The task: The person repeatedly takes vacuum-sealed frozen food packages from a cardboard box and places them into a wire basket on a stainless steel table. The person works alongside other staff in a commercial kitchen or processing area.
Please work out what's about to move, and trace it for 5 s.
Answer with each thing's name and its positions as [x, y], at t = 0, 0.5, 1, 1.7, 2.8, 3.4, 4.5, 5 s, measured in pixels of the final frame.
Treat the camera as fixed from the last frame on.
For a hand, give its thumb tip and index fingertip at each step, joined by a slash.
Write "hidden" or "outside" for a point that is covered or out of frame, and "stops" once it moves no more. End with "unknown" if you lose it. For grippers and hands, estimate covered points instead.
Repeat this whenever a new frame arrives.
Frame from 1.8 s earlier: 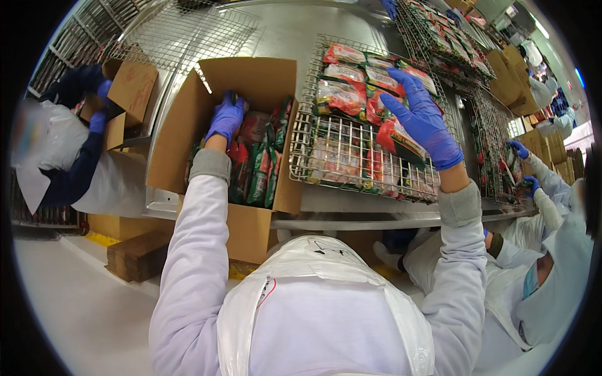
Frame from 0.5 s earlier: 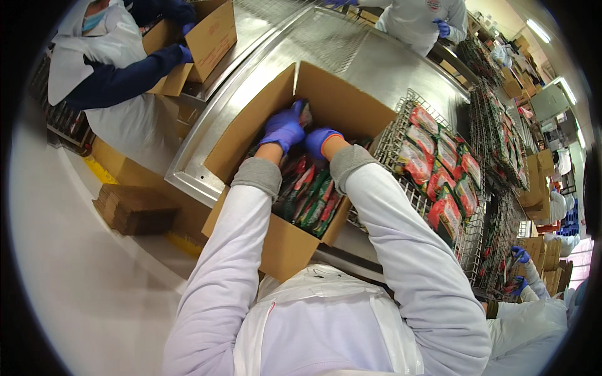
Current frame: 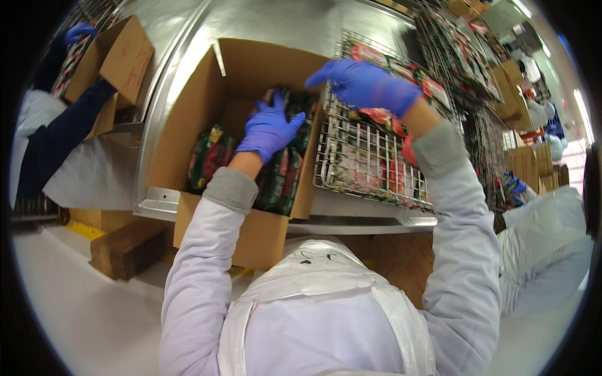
red and green tocino package: [371, 102] [374, 102] [371, 104] [226, 75] hidden hidden hidden hidden
red and green tocino package: [414, 150] [407, 142] [433, 136] [459, 144] hidden hidden hidden hidden
red and green tocino package: [378, 117] [378, 117] [378, 117] [378, 117] [398, 116] [361, 97] [273, 154] [293, 124]
left hand: [293, 116]/[273, 87] [373, 108]/[377, 85] [364, 124]/[372, 83] [235, 69]/[215, 71] [221, 104]/[216, 102] [377, 126]/[344, 66] [279, 150]/[255, 124] [289, 140]/[274, 116]
right hand: [333, 91]/[312, 84] [407, 154]/[416, 120] [433, 131]/[435, 100] [459, 146]/[467, 124] [401, 125]/[404, 93] [391, 78]/[397, 76] [439, 175]/[449, 167] [435, 175]/[443, 167]

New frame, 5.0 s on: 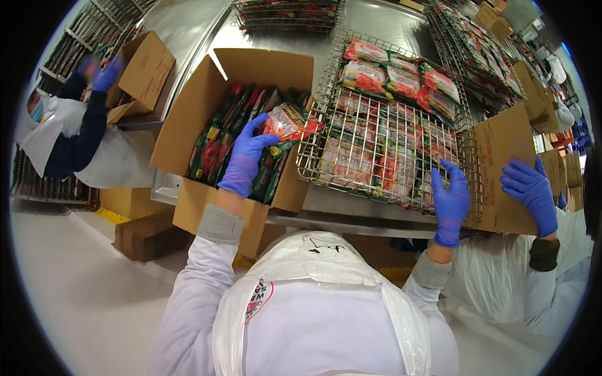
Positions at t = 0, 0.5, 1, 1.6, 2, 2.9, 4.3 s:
red and green tocino package: [290, 123] [202, 75] [218, 102] hidden hidden hidden hidden
red and green tocino package: [403, 83] [403, 83] [403, 83] [403, 83] [403, 83] [398, 93] [277, 69]
red and green tocino package: [440, 85] [440, 85] [440, 85] [440, 85] [440, 85] [424, 104] [300, 117]
left hand: [276, 137]/[267, 116] [223, 89]/[188, 65] [214, 110]/[211, 112] [227, 109]/[215, 89] [260, 114]/[250, 77] [401, 114]/[406, 77] [267, 64]/[269, 54]
right hand: [434, 171]/[444, 162] [434, 171]/[443, 163] [446, 186]/[452, 177] [445, 183]/[451, 176] [440, 186]/[446, 177] [424, 120]/[428, 89] [254, 104]/[280, 78]

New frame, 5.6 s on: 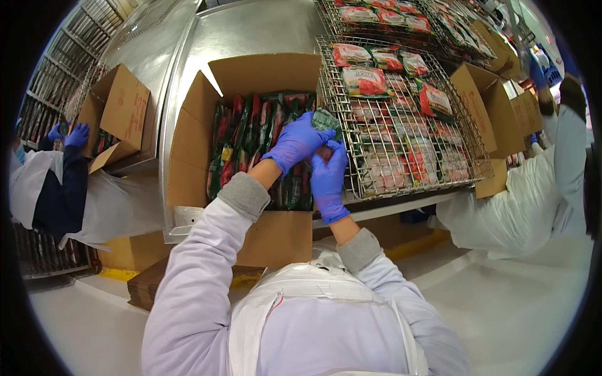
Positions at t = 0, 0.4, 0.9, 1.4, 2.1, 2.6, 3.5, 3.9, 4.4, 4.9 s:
open cardboard box of packages: [252, 155] [252, 155] [252, 155] [260, 154] [189, 206] [185, 186] outside stops
folding cardboard box: hidden hidden hidden hidden hidden hidden hidden [374, 281] [352, 286] [387, 267]
red and green tocino package: [325, 125] [251, 47] [239, 94] hidden hidden hidden hidden hidden hidden hidden
left hand: [332, 132]/[312, 119] [250, 57]/[240, 37] [256, 97]/[255, 94] [248, 95]/[245, 84] [110, 223]/[121, 223] [182, 247]/[166, 244] [251, 82]/[246, 79] [280, 176]/[286, 158] [286, 186]/[297, 167] [357, 246]/[381, 228]
right hand: [312, 158]/[327, 141] [264, 97]/[271, 82] [264, 112]/[274, 103] [281, 150]/[285, 134] [243, 262]/[235, 205] [262, 253]/[249, 217] [438, 179]/[435, 166] [396, 275]/[412, 285] [346, 286]/[347, 294] [410, 297]/[411, 288]

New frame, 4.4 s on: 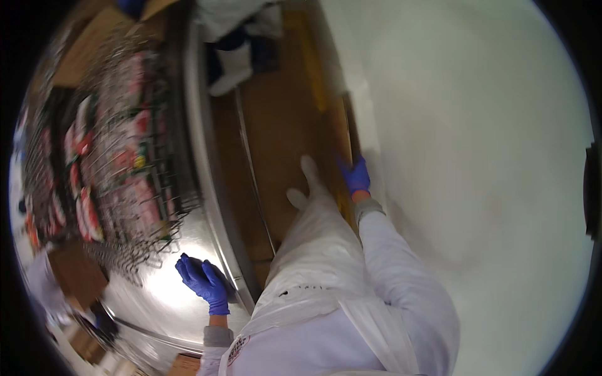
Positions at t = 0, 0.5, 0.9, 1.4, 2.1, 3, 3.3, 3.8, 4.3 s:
folding cardboard box: [346, 150] [277, 161] [138, 238] [157, 367] [152, 339] [200, 347] [202, 324] [185, 324] [149, 313]
left hand: [207, 264]/[186, 256] [216, 253]/[178, 240] [156, 266]/[151, 253] outside outside outside [189, 355]/[196, 356] [179, 364]/[176, 363] [178, 357]/[165, 354]
right hand: [343, 163]/[356, 157] [337, 115]/[322, 110] [83, 202]/[74, 237] unknown

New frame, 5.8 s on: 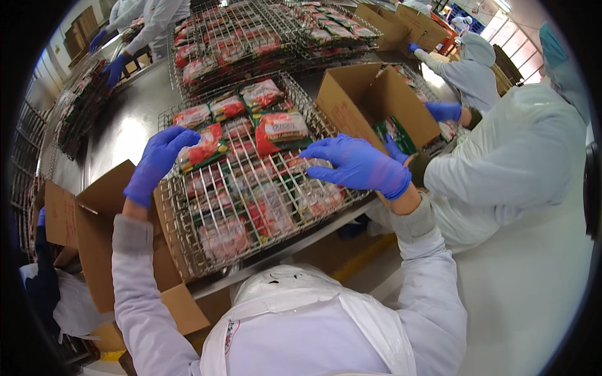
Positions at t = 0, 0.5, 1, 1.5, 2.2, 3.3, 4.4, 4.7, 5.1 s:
red and green tocino package: [192, 117] [197, 121] [190, 119] [213, 173] [109, 191] [154, 261] hidden hidden hidden
red and green tocino package: [202, 148] [202, 148] [202, 148] [213, 182] [132, 194] [159, 258] hidden hidden hidden
red and green tocino package: [262, 94] [263, 100] [258, 105] [273, 101] [297, 158] [171, 253] hidden hidden hidden
red and green tocino package: [281, 132] [281, 132] [281, 132] [281, 132] [303, 171] [178, 248] hidden hidden hidden
red and green tocino package: [227, 106] [227, 106] [227, 106] [227, 106] [227, 106] [227, 106] [110, 205] [145, 267] [140, 270]
left hand: [186, 136]/[191, 139] [200, 119]/[192, 108] [191, 122]/[184, 117] [210, 184]/[215, 153] [125, 201]/[118, 187] [158, 253]/[157, 248] [123, 228]/[98, 210] [145, 264]/[137, 266] [194, 238]/[197, 238]
right hand: [310, 174]/[303, 157] [250, 106]/[249, 88] [259, 115]/[252, 88] [275, 106]/[272, 88] [303, 170]/[279, 125] [225, 159]/[208, 139] [131, 194]/[120, 173] [203, 146]/[202, 109] [345, 147]/[353, 146]

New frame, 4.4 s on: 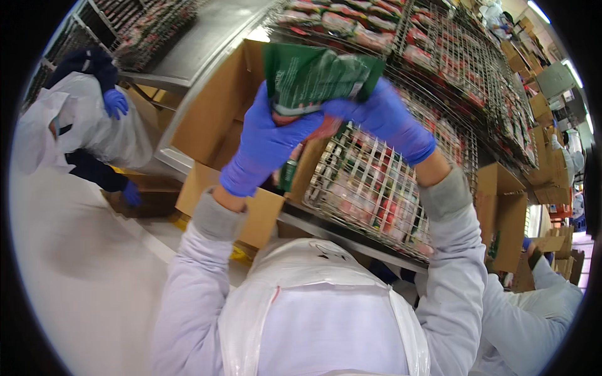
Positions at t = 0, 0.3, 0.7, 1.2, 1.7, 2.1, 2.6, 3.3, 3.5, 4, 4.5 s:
wire tray: [390, 174] [390, 174] [405, 168] [401, 167] [407, 176] [392, 53] outside outside stops
wire tray: hidden [464, 60] [464, 60] [464, 60] [464, 60] [464, 60] [464, 60] [470, 64] [470, 62] [469, 78] [469, 60]
red and green tocino package: [318, 85] [251, 149] [250, 148] [250, 148] [250, 148] hidden hidden hidden hidden hidden hidden
left hand: [308, 114]/[289, 71] [250, 144]/[238, 137] [332, 178]/[329, 179] [327, 185]/[325, 180] [303, 211]/[311, 184] [255, 100]/[264, 83] [311, 1]/outside [422, 56]/[424, 64] [416, 53]/[420, 61] [439, 81]/[440, 79] [447, 49]/[451, 43]
right hand: [344, 100]/[343, 73] [417, 134]/[436, 109] [460, 225]/[463, 229] [458, 242]/[455, 246] [472, 268]/[471, 266] [548, 121]/[536, 109] [483, 93]/[482, 81] [469, 83]/[464, 84] [474, 80]/[469, 79] [475, 124]/[478, 124] [470, 103]/[479, 103]

